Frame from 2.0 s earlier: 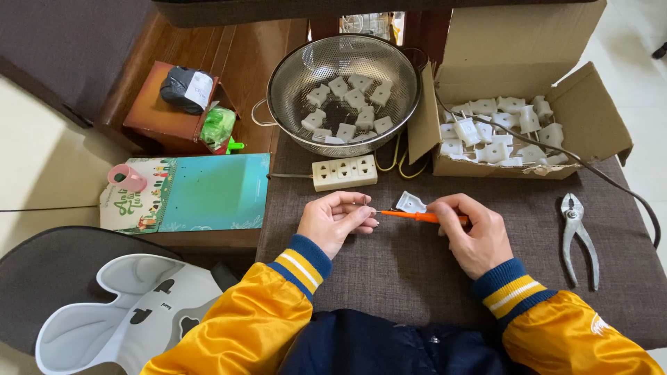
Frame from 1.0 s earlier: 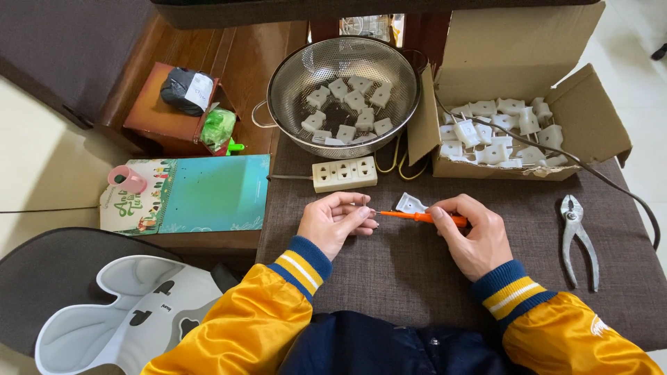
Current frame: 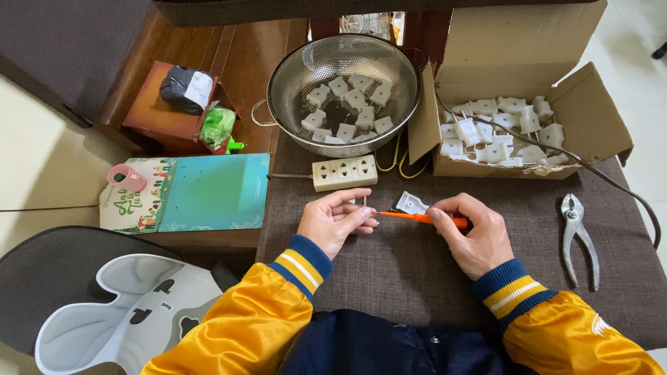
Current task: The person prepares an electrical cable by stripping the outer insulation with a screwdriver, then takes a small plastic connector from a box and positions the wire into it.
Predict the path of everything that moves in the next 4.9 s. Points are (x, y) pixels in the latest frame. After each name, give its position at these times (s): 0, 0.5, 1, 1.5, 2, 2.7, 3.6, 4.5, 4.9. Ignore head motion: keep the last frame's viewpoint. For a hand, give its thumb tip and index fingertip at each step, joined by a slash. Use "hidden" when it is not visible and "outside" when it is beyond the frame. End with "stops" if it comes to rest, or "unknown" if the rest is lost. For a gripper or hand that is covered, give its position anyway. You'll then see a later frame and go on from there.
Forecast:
orange screwdriver: (422, 218) (422, 217) (421, 217) (435, 207) (445, 190) stops
grey electrical cable: (578, 159) (578, 159) (578, 159) (578, 159) (578, 159) (585, 162) (459, 198) (399, 225) (398, 223)
small metal plug pin: (366, 206) (366, 206) (366, 207) (365, 204) (365, 205) (364, 204) (360, 195) (364, 167) (361, 166)
left hand: (371, 211)/(371, 192) (372, 212)/(371, 193) (371, 212)/(371, 193) (370, 211)/(370, 192) (372, 214)/(371, 195) (371, 214)/(371, 198) (367, 202)/(365, 184) (370, 173)/(368, 166) (365, 172)/(368, 166)
right hand: (432, 210)/(431, 213) (438, 204)/(434, 213) (428, 212)/(430, 207) (449, 200)/(447, 206) (467, 188)/(464, 183) (473, 126)/(479, 130) (448, 198)/(431, 202) (396, 233)/(384, 230) (399, 228)/(390, 237)

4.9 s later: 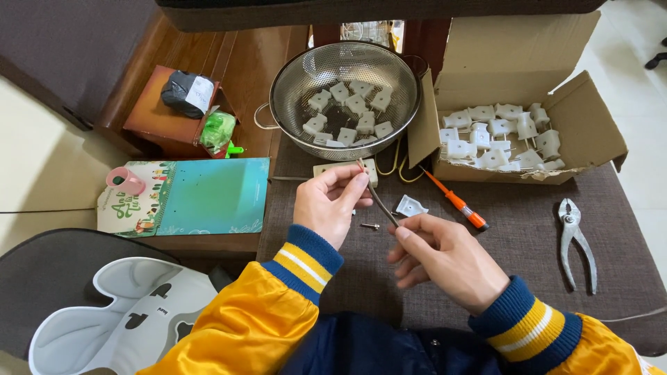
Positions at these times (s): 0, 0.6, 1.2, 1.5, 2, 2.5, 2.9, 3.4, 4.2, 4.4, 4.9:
grey electrical cable: (399, 226) (429, 261) (435, 259) (429, 244) (419, 222) (423, 221) (422, 222) (420, 225) (421, 294) (414, 300) (413, 303)
small metal plug pin: (363, 170) (403, 202) (392, 199) (387, 198) (379, 197) (380, 208) hidden hidden hidden hidden hidden
left hand: (367, 176)/(369, 170) (407, 211)/(412, 213) (412, 218)/(415, 212) (412, 214)/(412, 207) (391, 197)/(383, 187) (391, 210)/(385, 201) (383, 229)/(384, 217) (391, 234)/(390, 232) (402, 241)/(409, 231) (392, 250)/(401, 240) (395, 246)/(396, 250)
right hand: (400, 231)/(391, 241) (407, 215)/(405, 202) (414, 205)/(411, 206) (416, 208)/(412, 210) (410, 219)/(406, 217) (418, 214)/(413, 214) (421, 214)/(417, 215) (416, 217)/(413, 217) (418, 224)/(419, 216) (413, 241)/(412, 234) (407, 248)/(406, 247)

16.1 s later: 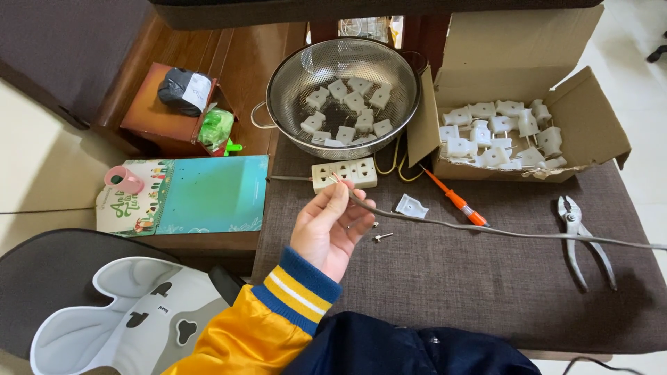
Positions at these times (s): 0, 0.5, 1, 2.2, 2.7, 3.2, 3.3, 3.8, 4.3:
grey electrical cable: (500, 232) (502, 217) (500, 207) (543, 262) stops
small metal plug pin: (382, 236) (382, 236) (382, 236) (382, 236) (382, 236) (388, 234) (381, 225) (381, 213) (379, 211)
left hand: (343, 189)/(353, 186) (343, 189)/(354, 187) (351, 189)/(354, 188) (399, 254)/(396, 252) (383, 236)/(380, 229) (380, 235)/(380, 234) (376, 228)/(380, 217) (382, 215)/(380, 208) (383, 213)/(379, 201)

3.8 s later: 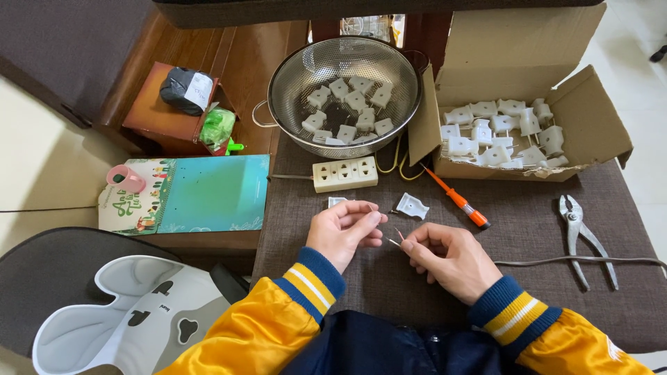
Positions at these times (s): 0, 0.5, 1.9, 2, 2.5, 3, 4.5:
orange screwdriver: (456, 198) (456, 198) (456, 198) (456, 198) (456, 198) (456, 198) (467, 184)
grey electrical cable: (537, 262) (538, 259) (537, 254) (537, 254) (537, 255) (537, 255) (476, 245)
small metal plug pin: (376, 214) (374, 212) (383, 217) (383, 217) (383, 214) (382, 214) (363, 203)
left hand: (379, 215)/(377, 208) (380, 213)/(376, 202) (388, 220)/(386, 205) (388, 220)/(386, 204) (387, 219)/(385, 199) (384, 217)/(392, 212) (365, 212)/(373, 209)
right hand: (405, 246)/(404, 253) (402, 239)/(401, 244) (401, 236)/(398, 240) (400, 236)/(398, 240) (394, 233)/(395, 233) (396, 233)/(401, 231) (478, 195)/(480, 190)

